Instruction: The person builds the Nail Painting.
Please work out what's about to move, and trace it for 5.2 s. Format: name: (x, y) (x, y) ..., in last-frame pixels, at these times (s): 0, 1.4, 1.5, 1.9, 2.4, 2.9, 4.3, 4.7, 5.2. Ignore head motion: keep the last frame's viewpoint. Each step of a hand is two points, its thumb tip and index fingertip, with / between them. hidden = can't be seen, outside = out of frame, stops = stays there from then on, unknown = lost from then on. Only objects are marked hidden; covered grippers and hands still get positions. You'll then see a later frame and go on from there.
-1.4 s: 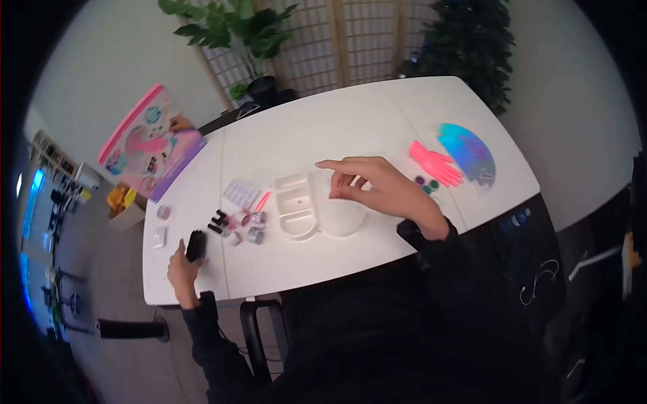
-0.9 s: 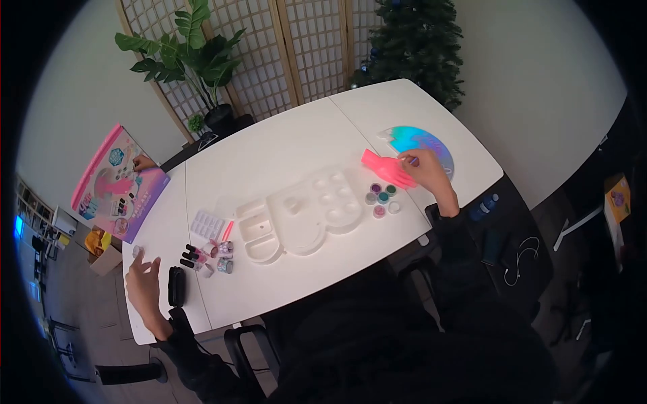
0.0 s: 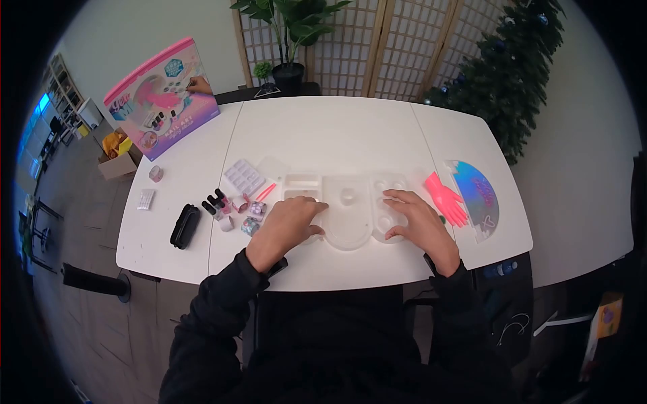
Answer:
holographic semicircular backboard: (475, 198) (475, 198) (475, 198) (475, 198) (475, 198) (475, 198) (478, 189) (393, 141) (351, 151)
left hand: (318, 229)/(323, 205) (293, 194)/(302, 184) (297, 192)/(303, 187) (303, 189)/(303, 185) (263, 148)/(270, 143) (291, 172)/(295, 166) (316, 177)/(323, 172) (335, 151)/(328, 92) (319, 152)/(319, 148)
right hand: (390, 231)/(388, 201) (389, 230)/(388, 203) (389, 230)/(388, 203) (390, 232)/(390, 208) (390, 231)/(389, 206) (390, 227)/(391, 196) (492, 200)/(502, 195) (439, 145)/(443, 128) (383, 151)/(391, 143)

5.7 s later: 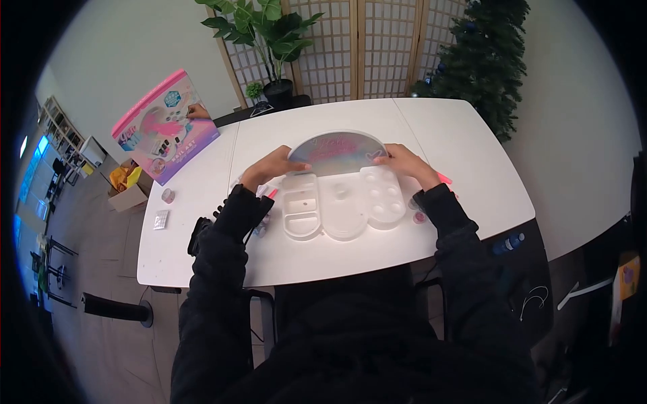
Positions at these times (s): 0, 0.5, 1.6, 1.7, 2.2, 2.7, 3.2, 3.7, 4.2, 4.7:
pink practice hand: (445, 180) (445, 180) (459, 200) (459, 198) (393, 187) (346, 190) (345, 196) (346, 197) (349, 194) (350, 194)
left hand: (309, 166)/(305, 160) (310, 165)/(301, 159) (308, 163)/(306, 153) (307, 166)/(301, 152) (334, 189)/(329, 172) (343, 177)/(343, 180) (341, 179)/(337, 191) (337, 192)/(334, 189) (343, 194)/(336, 195) (263, 171)/(259, 163)
right hand: (370, 158)/(368, 152) (374, 163)/(375, 158) (452, 202)/(471, 183) (449, 204)/(470, 183) (397, 181)/(395, 160) (348, 179)/(349, 172) (348, 185)/(349, 184) (346, 195)/(347, 175) stops

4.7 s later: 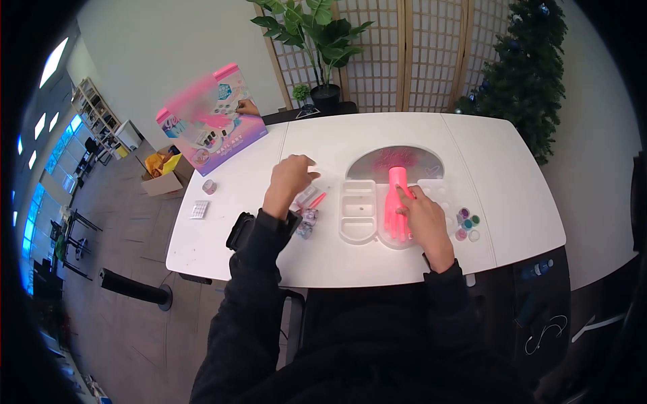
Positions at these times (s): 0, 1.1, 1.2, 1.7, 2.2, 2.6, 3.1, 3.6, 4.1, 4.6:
clear box of artificial nails: (304, 194) (361, 176) (364, 179) stops
thin pink nail tools: (317, 200) (317, 200) (317, 200) (317, 200) (326, 192) (342, 165) (367, 193) (361, 195) (366, 196) hidden
left hand: (315, 173)/(311, 165) (341, 165)/(338, 155) (346, 169)/(344, 160) (324, 173)/(319, 162) (322, 192)/(315, 190) (340, 166)/(334, 163) (361, 193)/(361, 190) (349, 189)/(352, 186) (353, 203)/(362, 197) (343, 194)/(350, 190)

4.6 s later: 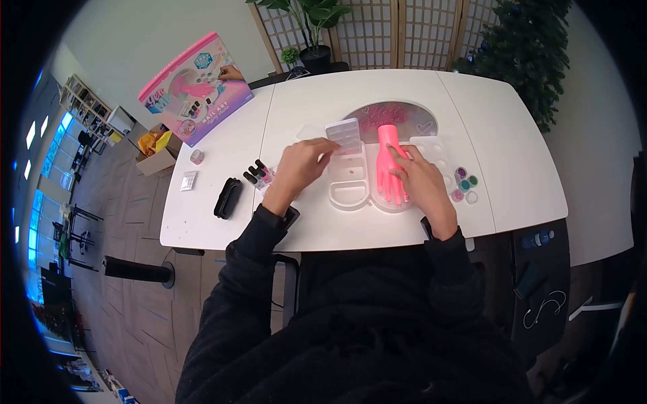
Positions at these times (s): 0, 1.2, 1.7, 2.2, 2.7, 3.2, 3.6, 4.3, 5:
clear plastic lid: (310, 132) (310, 132) (310, 132) (310, 132) (313, 146) (298, 157) stops
small jar of blue-green gems: (291, 191) (291, 191) (291, 191) (291, 191) (291, 191) (291, 191) (300, 189) (326, 182) (335, 169)
small jar of purple gems: (297, 177) (297, 177) (297, 177) (297, 177) (297, 177) (297, 177) (300, 178) (340, 174) (343, 196)
left hand: (329, 152)/(336, 148) (306, 154)/(311, 133) (335, 132)/(327, 126) (319, 127)/(311, 117) (304, 156)/(311, 135) (272, 165)/(274, 153) (297, 200)/(307, 179) (327, 192)/(339, 176) (336, 173)/(347, 161)
right hand: (393, 167)/(390, 147) (395, 166)/(389, 146) (395, 167)/(390, 147) (393, 167)/(390, 146) (392, 167)/(391, 144) (392, 168)/(391, 146) (394, 166)/(389, 145) (389, 164)/(386, 136) (349, 203)/(339, 185)

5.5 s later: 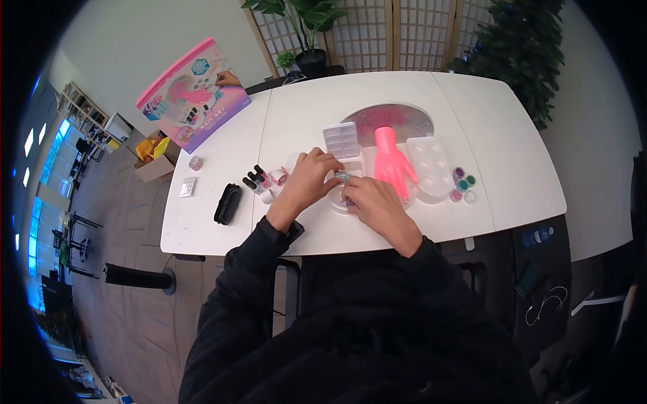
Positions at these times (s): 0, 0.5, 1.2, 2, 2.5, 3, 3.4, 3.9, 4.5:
small jar of purple gems: (348, 200) (353, 176) stops
small jar of white beads: (267, 196) (267, 196) (267, 196) (271, 198) (331, 171) (334, 163) (334, 168) hidden hidden
left hand: (339, 178)/(342, 168) (353, 192)/(365, 165) (344, 178)/(350, 168) (269, 206)/(270, 196) (335, 174)/(340, 159) (331, 164)/(344, 158) (331, 170)/(338, 156) (336, 173)/(334, 165) (334, 172)/(330, 167)
right hand: (351, 203)/(349, 195) (354, 179)/(358, 148) (373, 181)/(373, 166) (374, 176)/(370, 169) (361, 199)/(353, 173) (350, 199)/(348, 175) (337, 207)/(345, 177) (340, 214)/(344, 179) (341, 216)/(344, 181)

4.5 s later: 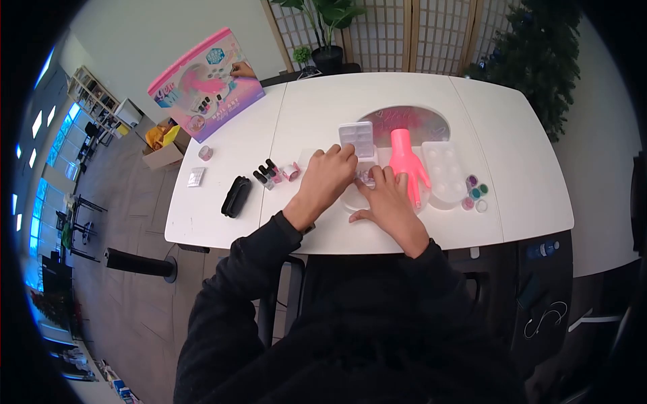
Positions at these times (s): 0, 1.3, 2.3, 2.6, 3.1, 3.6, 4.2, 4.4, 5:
small jar of pink beads: (291, 172) (291, 172) (291, 172) (298, 179) (310, 191) (318, 183) (327, 163) (337, 160) (351, 159)
left hand: (348, 171)/(345, 165) (346, 171)/(349, 164) (341, 166)/(342, 165) (302, 169)/(300, 161) (300, 188)/(305, 187) (316, 182)/(316, 176) (328, 165)/(331, 151) (339, 162)/(345, 147) (350, 161)/(357, 148)
right hand: (352, 217)/(357, 181) (349, 211)/(354, 177) (365, 186)/(362, 178) (369, 180)/(360, 168) (363, 183)/(359, 169) (359, 188)/(359, 172) (363, 170)/(355, 151) (365, 173)/(357, 152) (370, 177)/(364, 172)

